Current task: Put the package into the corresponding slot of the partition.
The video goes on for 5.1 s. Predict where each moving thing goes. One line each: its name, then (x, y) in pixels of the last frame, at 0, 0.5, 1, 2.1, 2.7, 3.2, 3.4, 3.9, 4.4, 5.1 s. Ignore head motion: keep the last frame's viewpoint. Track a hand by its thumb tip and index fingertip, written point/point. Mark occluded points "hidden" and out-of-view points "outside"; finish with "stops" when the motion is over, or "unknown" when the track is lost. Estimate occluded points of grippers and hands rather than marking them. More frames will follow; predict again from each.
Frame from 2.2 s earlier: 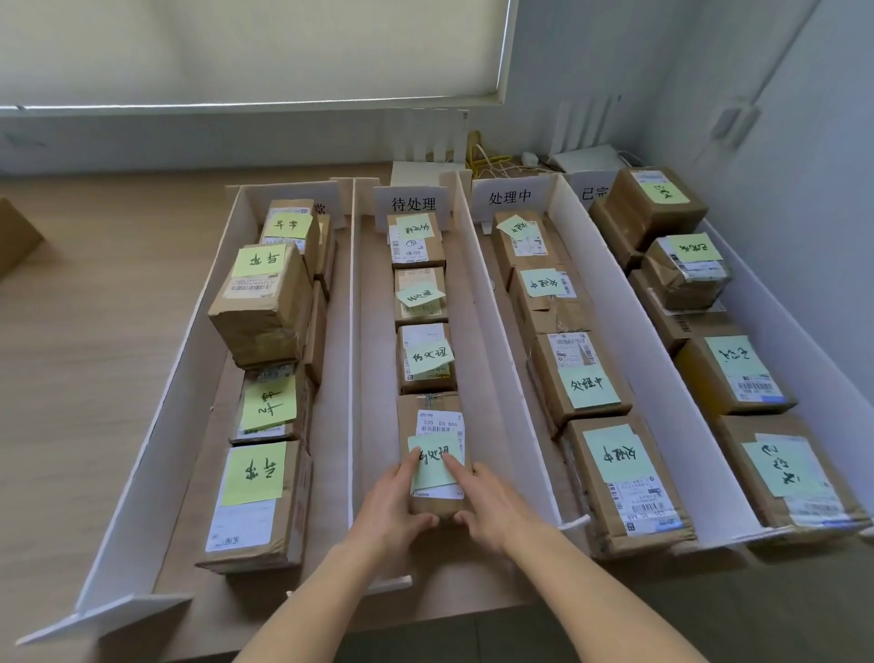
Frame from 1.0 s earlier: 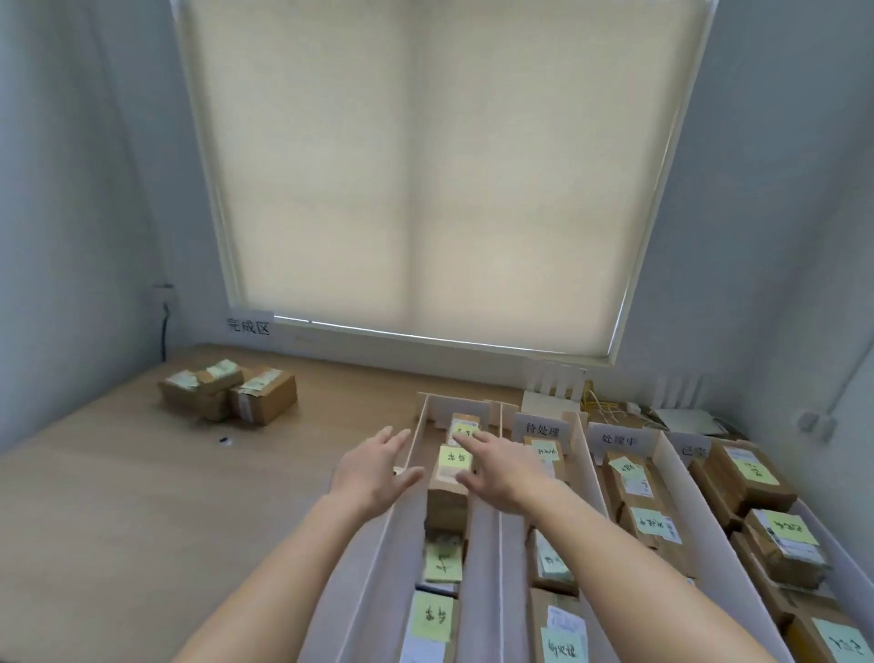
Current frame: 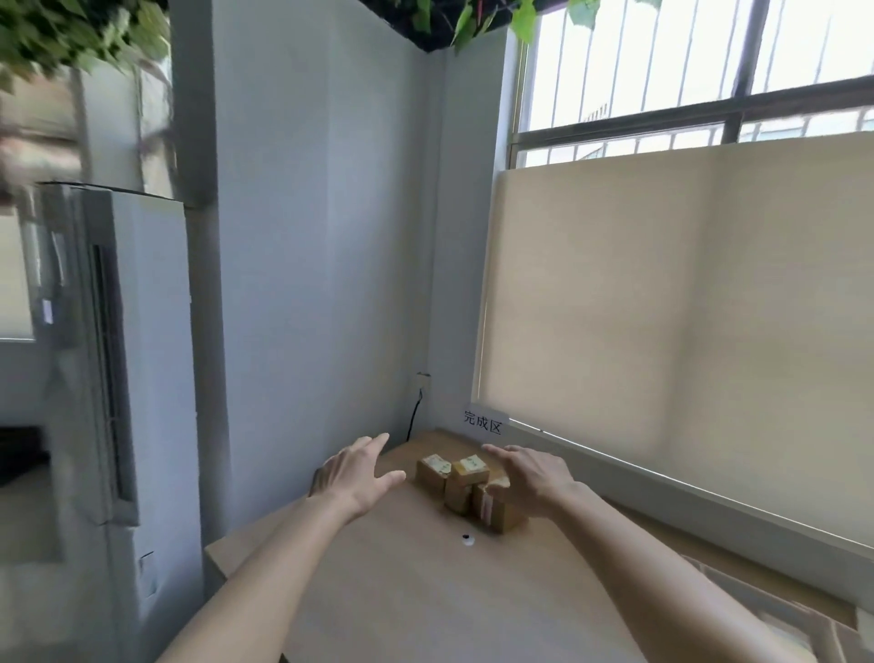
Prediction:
small box with yellow tape and green note: (470, 470) (470, 470) (470, 470) (470, 470) (466, 473) (503, 451) (542, 446) (668, 473) outside hidden
left hand: (406, 467)/(386, 426) (403, 428)/(395, 402) (427, 419)/(422, 400) (455, 468)/(459, 450) (458, 479)/(463, 463) (490, 456)/(498, 440) (523, 453)/(534, 434) (629, 495)/(655, 458) outside unknown
right hand: (485, 485)/(481, 440) (463, 447)/(466, 423) (475, 436)/(482, 419) (459, 471)/(473, 457) (467, 478)/(472, 465) (501, 460)/(508, 446) (535, 458)/(546, 440) (651, 506)/(677, 472) outside unknown

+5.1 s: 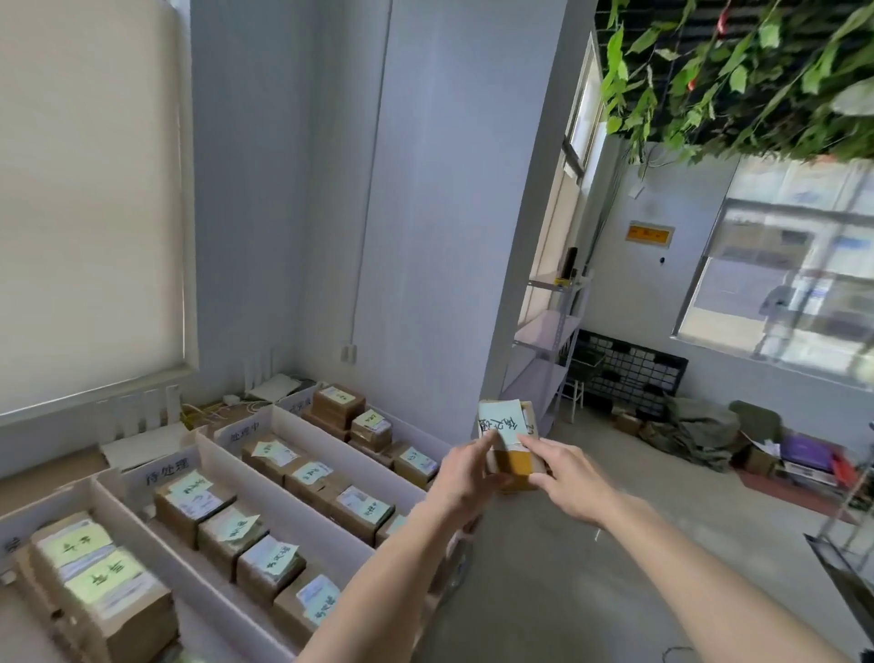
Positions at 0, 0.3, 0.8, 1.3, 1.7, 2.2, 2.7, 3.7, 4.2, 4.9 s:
small box with yellow tape and green note: (509, 442) (458, 400) (308, 384) (266, 441) (252, 491) (237, 503) (248, 487) hidden hidden hidden
left hand: (512, 473)/(499, 434) (464, 427)/(453, 400) (315, 406)/(296, 375) (277, 462)/(249, 440) (263, 511)/(237, 494) (247, 522)/(221, 509) (242, 487)/(207, 485) unknown
right hand: (529, 477)/(520, 431) (478, 427)/(468, 392) (329, 403)/(315, 376) (290, 453)/(267, 436) (275, 501)/(254, 486) (259, 512)/(239, 500) (260, 489)/(241, 468) unknown

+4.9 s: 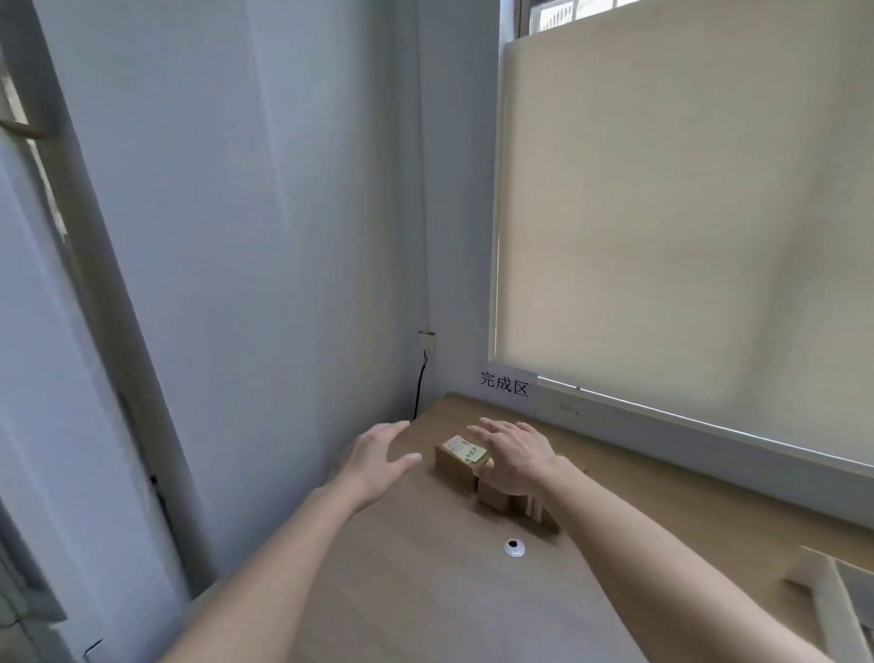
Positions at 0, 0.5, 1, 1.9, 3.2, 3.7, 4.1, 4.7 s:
large box with white tape and green note: (544, 506) (544, 506) (544, 506) (544, 506) (559, 497) (574, 438) (588, 386) (686, 456)
left hand: (419, 453)/(406, 420) (493, 432)/(488, 409) (518, 428)/(517, 409) (538, 477)/(536, 459) (553, 492)/(545, 468) (563, 438)/(555, 412) (569, 390)/(561, 357) (620, 468)/(635, 406)
right hand: (474, 464)/(467, 422) (541, 450)/(543, 418) (552, 443)/(559, 421) (565, 497)/(572, 479) (565, 500)/(574, 479) (579, 446)/(587, 423) (589, 398)/(603, 369) (662, 487)/(718, 441)

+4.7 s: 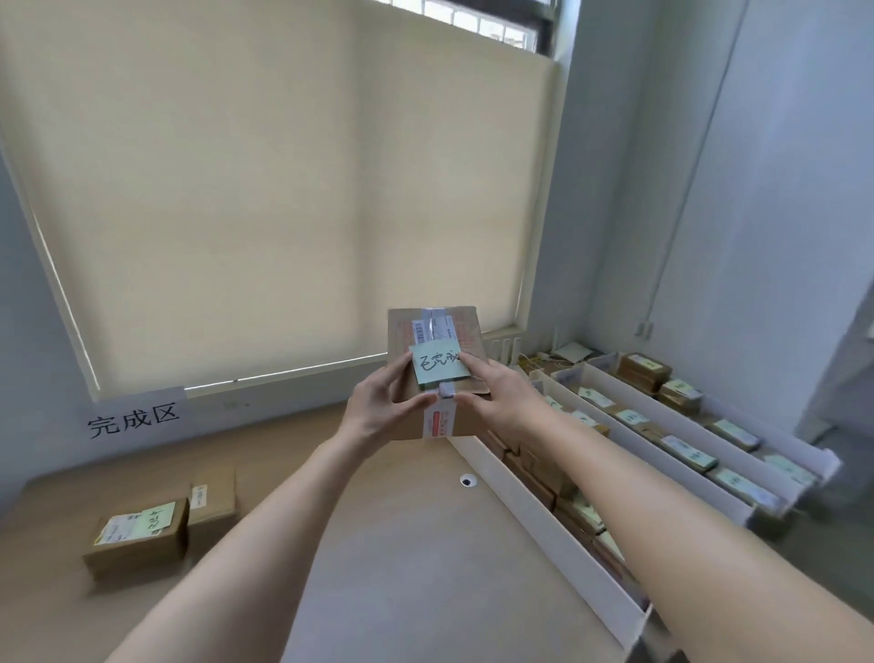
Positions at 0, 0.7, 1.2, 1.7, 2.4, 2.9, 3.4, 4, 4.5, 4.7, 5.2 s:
large box with white tape and green note: (437, 369) outside outside outside outside outside (842, 333) (793, 345) (791, 374) (788, 385) (771, 394)
left hand: (435, 394)/(411, 348) (869, 439)/(823, 373) outside outside outside outside/(863, 321) (841, 346)/(803, 328) (793, 358)/(760, 343) (795, 388)/(760, 375) (794, 398)/(761, 386) (775, 410)/(743, 396)
right hand: (457, 391)/(464, 347) outside outside outside outside outside (843, 349)/(830, 330) (794, 362)/(777, 346) (790, 392)/(769, 376) (790, 403)/(767, 388) (774, 412)/(753, 397)

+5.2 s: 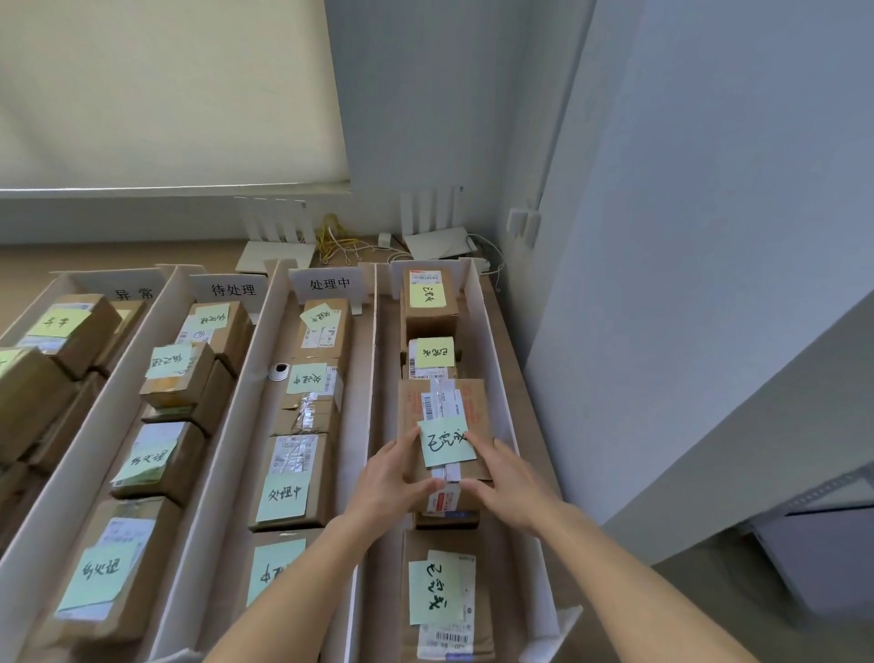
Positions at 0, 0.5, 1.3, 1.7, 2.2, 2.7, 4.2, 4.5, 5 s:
left hand: (446, 477)/(418, 419) (446, 473)/(415, 417) (306, 353)/(272, 296) outside unknown
right hand: (460, 479)/(466, 426) (459, 474)/(465, 422) (352, 368)/(362, 300) outside unknown

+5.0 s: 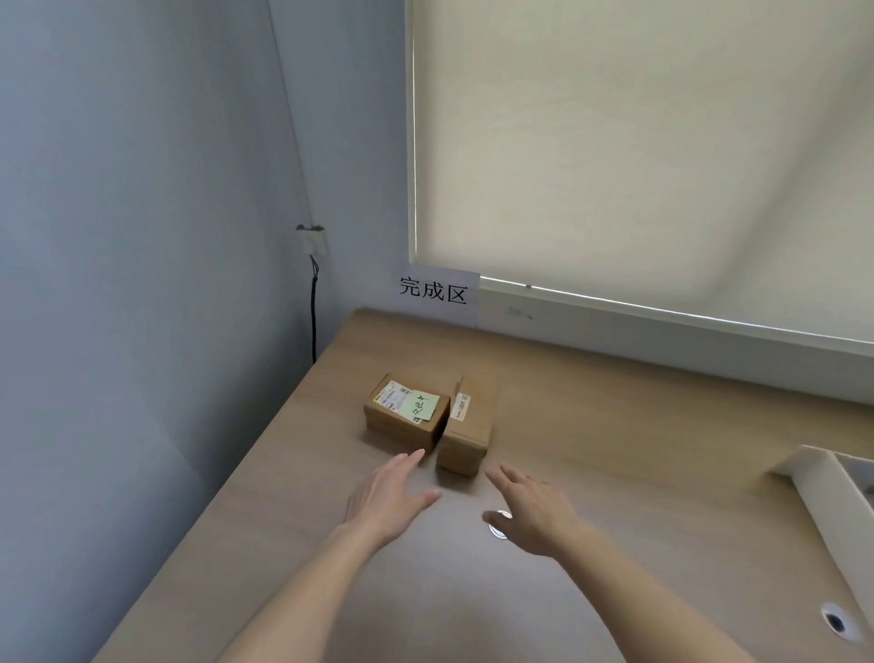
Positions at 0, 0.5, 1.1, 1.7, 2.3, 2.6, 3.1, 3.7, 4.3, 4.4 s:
clear-taped box with yellow note: (470, 424) (470, 424) (489, 429) (508, 443) (511, 440) (525, 420) (593, 351) outside hidden hidden
left hand: (440, 488)/(420, 445) (452, 449)/(439, 417) (468, 452)/(458, 424) (498, 457)/(486, 424) (511, 460)/(502, 423) (528, 443)/(519, 403) (603, 398)/(586, 332) unknown
right hand: (485, 507)/(487, 464) (468, 451)/(472, 415) (492, 467)/(503, 427) (508, 469)/(524, 433) (519, 467)/(526, 431) (536, 449)/(542, 410) (613, 407)/(630, 344) unknown

